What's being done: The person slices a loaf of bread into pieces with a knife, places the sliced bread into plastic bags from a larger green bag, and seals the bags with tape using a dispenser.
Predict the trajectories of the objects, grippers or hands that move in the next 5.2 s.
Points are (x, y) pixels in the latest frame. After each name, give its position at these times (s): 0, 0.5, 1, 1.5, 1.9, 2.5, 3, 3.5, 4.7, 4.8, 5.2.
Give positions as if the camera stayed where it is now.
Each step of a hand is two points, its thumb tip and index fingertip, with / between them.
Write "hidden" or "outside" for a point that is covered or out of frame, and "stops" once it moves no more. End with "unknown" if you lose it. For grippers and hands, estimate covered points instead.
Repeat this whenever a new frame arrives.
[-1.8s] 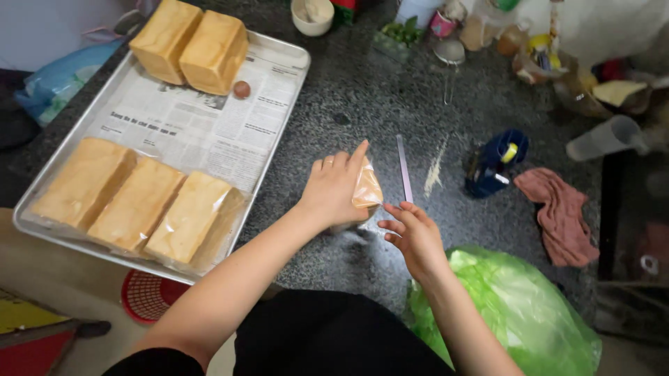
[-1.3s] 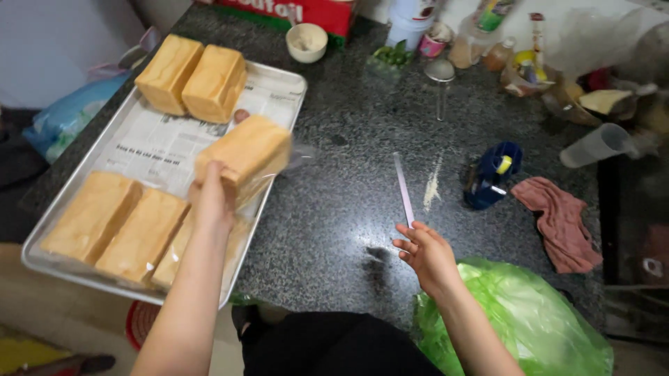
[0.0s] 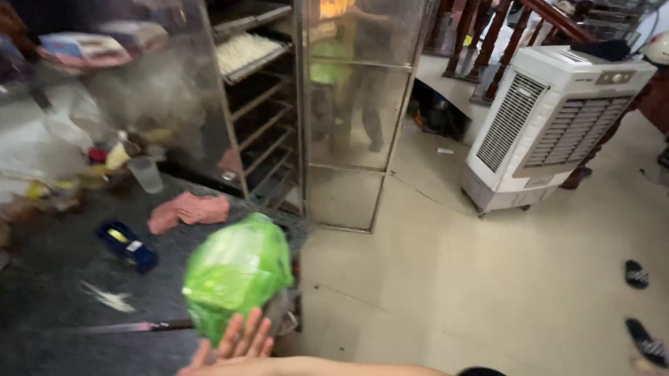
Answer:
long bread knife: (136, 327) (136, 327) (136, 327) (136, 327) (136, 327) (136, 327) (136, 327) (136, 327) outside outside outside
left hand: (204, 341)/(239, 318) (293, 344)/(319, 323) outside outside outside outside outside outside outside outside (93, 372)/(108, 375)
right hand: (227, 346)/(225, 370) (308, 330)/(324, 361) (323, 330)/(318, 325) (228, 372)/outside outside outside outside outside outside outside outside/(125, 369)

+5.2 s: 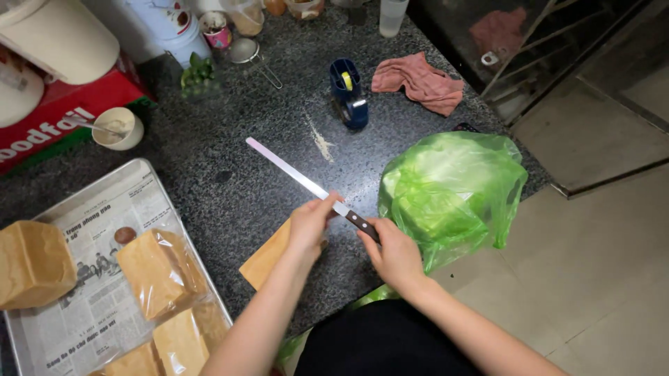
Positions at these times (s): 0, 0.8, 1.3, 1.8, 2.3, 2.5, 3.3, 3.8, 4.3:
unwrapped bread loaf: (280, 254) (279, 246) (262, 217) (254, 219) (253, 221) (252, 222) (248, 222) stops
long bread knife: (314, 188) (352, 195) (323, 201) (342, 218) (322, 200) (305, 186) (307, 180) (341, 207) (355, 223)
left hand: (333, 195)/(340, 203) (306, 281)/(273, 220) (296, 232)/(267, 192) (300, 219)/(269, 187) (299, 219)/(268, 187) (299, 220)/(266, 187) stops
right hand: (361, 235)/(366, 224) (375, 238)/(377, 227) (336, 244)/(333, 225) (352, 264)/(348, 245) (325, 236)/(322, 223) (310, 224)/(308, 213) (309, 224)/(309, 213) (340, 249)/(336, 235) (359, 268)/(357, 253)

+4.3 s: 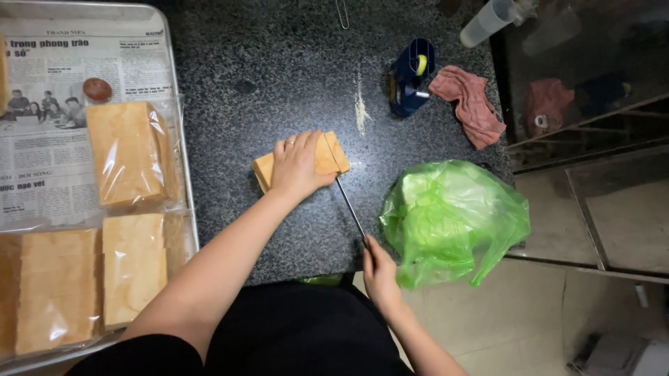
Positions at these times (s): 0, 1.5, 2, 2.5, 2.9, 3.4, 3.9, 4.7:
long bread knife: (346, 198) (343, 196) (333, 177) (313, 140) (342, 207) (328, 181) (313, 161) (332, 187)
left hand: (334, 177)/(315, 129) (323, 184)/(311, 135) (322, 182)/(309, 135) (321, 184)/(311, 138) (319, 183)/(310, 137) (321, 184)/(309, 137) (321, 185)/(313, 139) (317, 189)/(303, 140)
right hand: (365, 251)/(368, 236) (364, 252)/(366, 234) (355, 234)/(356, 217) (335, 191)/(337, 179) (361, 261)/(364, 244) (347, 229)/(348, 215) (332, 204)/(333, 190) (355, 246)/(357, 230)

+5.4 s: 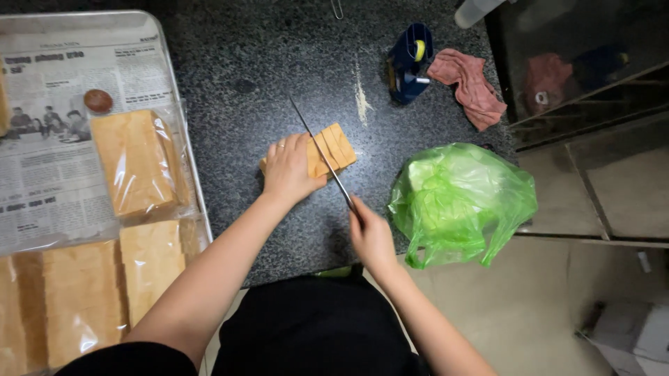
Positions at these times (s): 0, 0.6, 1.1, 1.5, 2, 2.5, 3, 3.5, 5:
long bread knife: (328, 165) (313, 142) (327, 169) (340, 197) (314, 158) (317, 163) (329, 184) (308, 152) (302, 150)
left hand: (324, 180)/(306, 134) (322, 179)/(309, 135) (321, 180)/(308, 132) (320, 179)/(304, 135) (320, 178)/(307, 136) (319, 181)/(306, 134) (311, 188)/(296, 140) stops
right hand: (352, 213)/(353, 198) (339, 191)/(340, 178) (348, 214)/(349, 200) (361, 244)/(362, 228) (334, 201)/(337, 188) (339, 204)/(340, 192) (358, 243)/(359, 225) (332, 198)/(333, 183) (328, 201)/(328, 189)

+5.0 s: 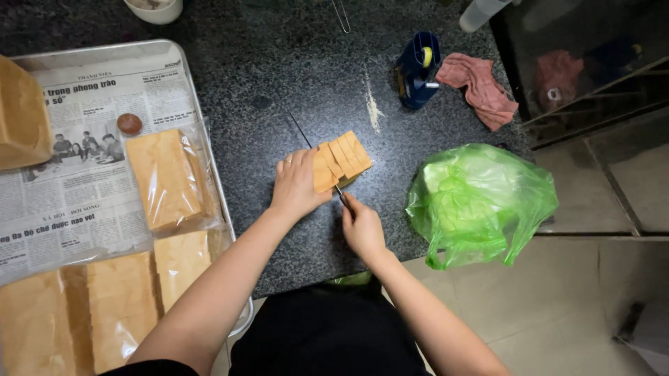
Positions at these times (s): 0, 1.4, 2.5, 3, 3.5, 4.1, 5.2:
long bread knife: (318, 159) (338, 193) (340, 204) (330, 191) (312, 157) (317, 176) (341, 220)
left hand: (329, 194)/(314, 150) (320, 199)/(303, 153) (319, 196)/(300, 152) (318, 198)/(298, 152) (321, 198)/(304, 156) (318, 199)/(303, 156) (318, 196)/(298, 152)
right hand: (345, 208)/(345, 195) (366, 248)/(367, 231) (368, 260)/(369, 243) (357, 243)/(358, 226) (335, 203)/(337, 191) (338, 215)/(339, 203) (367, 268)/(368, 253)

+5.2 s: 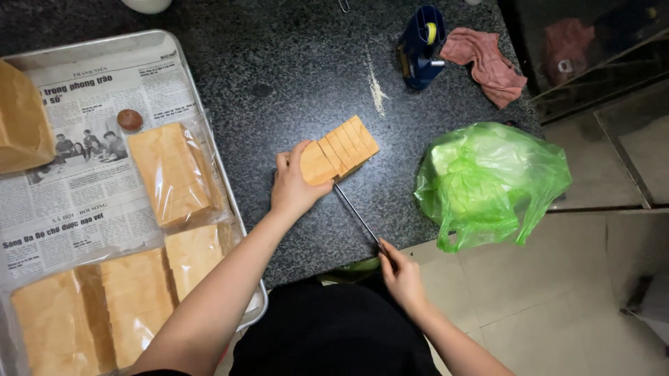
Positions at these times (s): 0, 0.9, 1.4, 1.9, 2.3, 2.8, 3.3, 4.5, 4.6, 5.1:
long bread knife: (352, 209) (319, 158) (353, 207) (330, 175) (333, 182) (348, 206) (323, 170) (322, 173) (328, 173) (340, 205)
left hand: (329, 185)/(307, 142) (325, 192)/(306, 147) (326, 189)/(303, 146) (325, 191)/(302, 146) (322, 192)/(301, 148) (325, 189)/(297, 147) (327, 189)/(301, 148) (328, 188)/(294, 148) (314, 170)/(278, 148) (305, 164)/(279, 153)
right hand: (381, 255)/(382, 241) (349, 205)/(350, 191) (383, 260)/(383, 243) (357, 223)/(358, 208) (361, 231)/(362, 215) (376, 258)/(377, 240) (349, 216)/(350, 200) (348, 215)/(349, 201) (352, 219)/(354, 203) (373, 260)/(374, 241)

